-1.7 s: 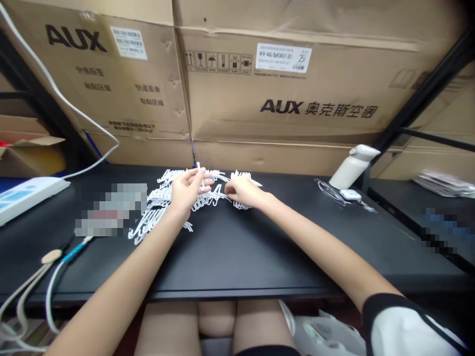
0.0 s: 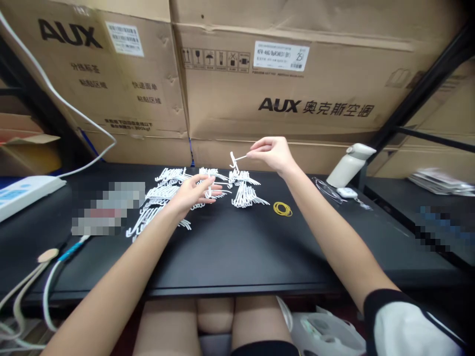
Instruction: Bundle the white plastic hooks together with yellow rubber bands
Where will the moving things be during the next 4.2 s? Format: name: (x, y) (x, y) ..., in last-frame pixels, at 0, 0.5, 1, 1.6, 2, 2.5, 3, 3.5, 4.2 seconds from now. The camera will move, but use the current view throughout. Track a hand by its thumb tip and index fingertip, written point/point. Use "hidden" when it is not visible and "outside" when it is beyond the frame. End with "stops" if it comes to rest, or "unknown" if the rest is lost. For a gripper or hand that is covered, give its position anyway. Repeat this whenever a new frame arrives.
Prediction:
bunch of white plastic hooks: (208, 188) (218, 192) (217, 191) (213, 183) (216, 184) (215, 187) (213, 189) (198, 176) (203, 179)
white plastic hook: (235, 161) (221, 179) (221, 174) (217, 175) (220, 181) (218, 185) (215, 186) hidden hidden
left hand: (218, 176)/(215, 181) (223, 185)/(224, 188) (222, 183)/(226, 186) (215, 175)/(218, 176) (219, 178)/(221, 179) (218, 177)/(221, 179) (217, 175)/(220, 177) (191, 166)/(194, 165) (197, 167)/(201, 165)
right hand: (248, 157)/(250, 152) (234, 170)/(236, 165) (236, 168)/(237, 163) (228, 171)/(233, 165) (233, 181)/(234, 173) (233, 188)/(232, 177) (228, 189)/(229, 180) (228, 193)/(222, 194) (230, 184)/(226, 184)

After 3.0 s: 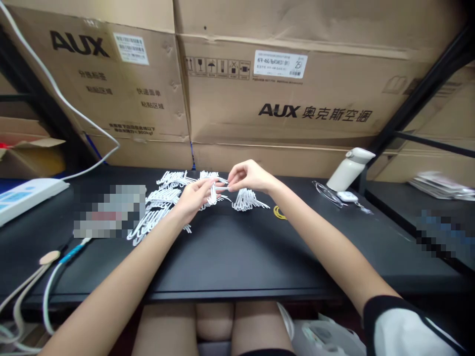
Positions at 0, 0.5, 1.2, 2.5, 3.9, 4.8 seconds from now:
bunch of white plastic hooks: (214, 192) (200, 179) (204, 183) (211, 186) stops
white plastic hook: hidden (217, 194) (221, 190) (216, 182) (217, 189) hidden
left hand: (218, 179)/(221, 180) (192, 170)/(195, 169) (198, 170)/(202, 169) (210, 175)/(211, 171) (216, 180)/(217, 172) (217, 179)/(220, 180)
right hand: (229, 193)/(229, 183) (228, 196)/(223, 198) (231, 187)/(226, 187) (229, 180)/(231, 175) (222, 192)/(224, 192) (218, 200)/(220, 200)

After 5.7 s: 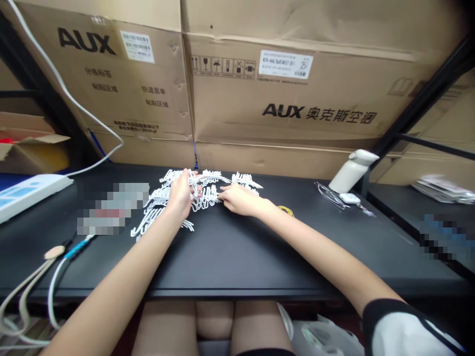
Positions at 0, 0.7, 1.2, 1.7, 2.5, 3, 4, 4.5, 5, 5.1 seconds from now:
bunch of white plastic hooks: (194, 184) (196, 183) (200, 185) (209, 194) (212, 197) (213, 198) (214, 200) (215, 199) (212, 191) (211, 190)
white plastic hook: (215, 195) (215, 195) (224, 194) (224, 193) (226, 194) (227, 194) (229, 190) (233, 183) (230, 160) (226, 162)
left hand: (189, 169)/(197, 174) (191, 170)/(200, 174) (194, 170)/(203, 175) (211, 178)/(216, 185) (218, 184)/(220, 191) (219, 185)/(220, 191) (223, 188)/(222, 194) (221, 187)/(221, 195) (212, 176)/(216, 182) (211, 175)/(215, 180)
right hand: (227, 200)/(224, 206) (230, 197)/(223, 199) (238, 191)/(231, 190) (236, 192)/(230, 191) (241, 190)/(232, 193) (241, 192)/(233, 195) (246, 186)/(237, 189) (247, 179)/(241, 179) (249, 163)/(244, 162) (245, 163)/(240, 163)

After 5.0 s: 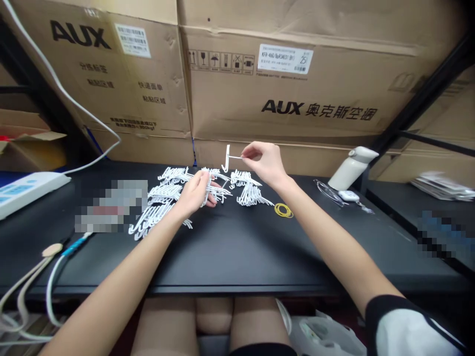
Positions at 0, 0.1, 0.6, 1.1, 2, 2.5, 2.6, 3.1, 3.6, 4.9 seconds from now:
bunch of white plastic hooks: (210, 189) (209, 188) (207, 187) (207, 188) (211, 191) (212, 194) (212, 193) (210, 196) (211, 198) (207, 198)
white plastic hook: (228, 157) (224, 159) (213, 171) (219, 169) (214, 187) hidden hidden hidden hidden hidden
left hand: (210, 173)/(214, 179) (209, 172)/(214, 177) (204, 170)/(208, 175) (207, 171)/(210, 176) (218, 176)/(219, 177) (218, 176)/(222, 178) (217, 177)/(223, 176) (218, 177)/(221, 172) (220, 179)/(222, 174) (214, 171)/(218, 178)
right hand: (247, 160)/(242, 159) (243, 160)/(238, 160) (233, 172)/(228, 173) (235, 171)/(235, 167) (224, 194)/(223, 189) (219, 200)/(223, 200) (219, 200)/(221, 200) (219, 203)/(218, 202) (217, 204)/(218, 206) (212, 203)/(214, 208)

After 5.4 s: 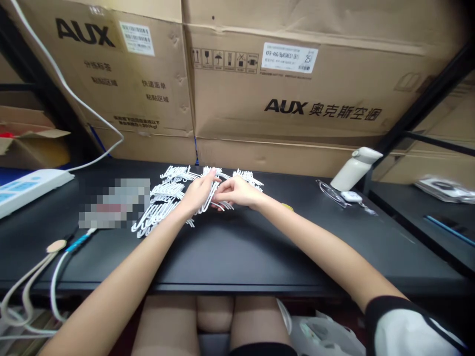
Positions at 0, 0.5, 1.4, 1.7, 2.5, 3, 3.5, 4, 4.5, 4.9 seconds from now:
bunch of white plastic hooks: (210, 196) (211, 195) (220, 186) (220, 187) (214, 184) (196, 172) (200, 175) (202, 176) (203, 177) (213, 188)
white plastic hook: hidden hidden hidden hidden hidden (222, 193) (227, 193) (236, 186) (232, 177) (223, 166)
left hand: (216, 171)/(224, 179) (219, 170)/(229, 181) (224, 179)/(231, 182) (225, 178)/(231, 184) (224, 176)/(227, 182) (187, 156)/(198, 163) (195, 156)/(203, 165) (197, 158)/(206, 167) (198, 159)/(207, 169) (218, 170)/(222, 178)
right hand: (215, 201)/(216, 205) (217, 203)/(219, 204) (225, 190)/(228, 192) (227, 191)/(228, 193) (223, 188)/(224, 191) (230, 186)/(226, 189) (241, 189)/(235, 192) (248, 183)/(242, 185) (238, 173)/(240, 169) (236, 166)/(242, 162)

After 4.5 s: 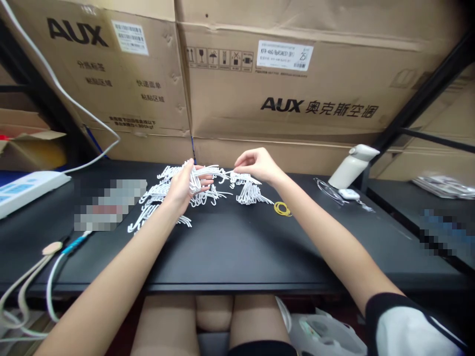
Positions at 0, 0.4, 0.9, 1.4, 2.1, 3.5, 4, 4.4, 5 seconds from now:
bunch of white plastic hooks: (199, 177) (209, 188) (208, 187) (207, 185) (208, 185) (189, 174) (171, 166) (164, 168) (181, 171)
white plastic hook: (229, 176) (219, 165) (215, 171) (211, 177) (211, 182) hidden hidden hidden hidden
left hand: (194, 159)/(204, 168) (214, 169)/(218, 178) (212, 168)/(220, 176) (211, 166)/(218, 174) (212, 167)/(218, 175) (189, 156)/(195, 168) (162, 155)/(175, 163) (154, 159)/(168, 164) (174, 154)/(185, 165)
right hand: (234, 172)/(236, 169) (232, 166)/(237, 161) (228, 173)/(233, 168) (223, 179)/(227, 174) (222, 184)/(223, 181) (207, 203)/(207, 187) (188, 216)/(187, 195) (194, 212)/(195, 186) unknown

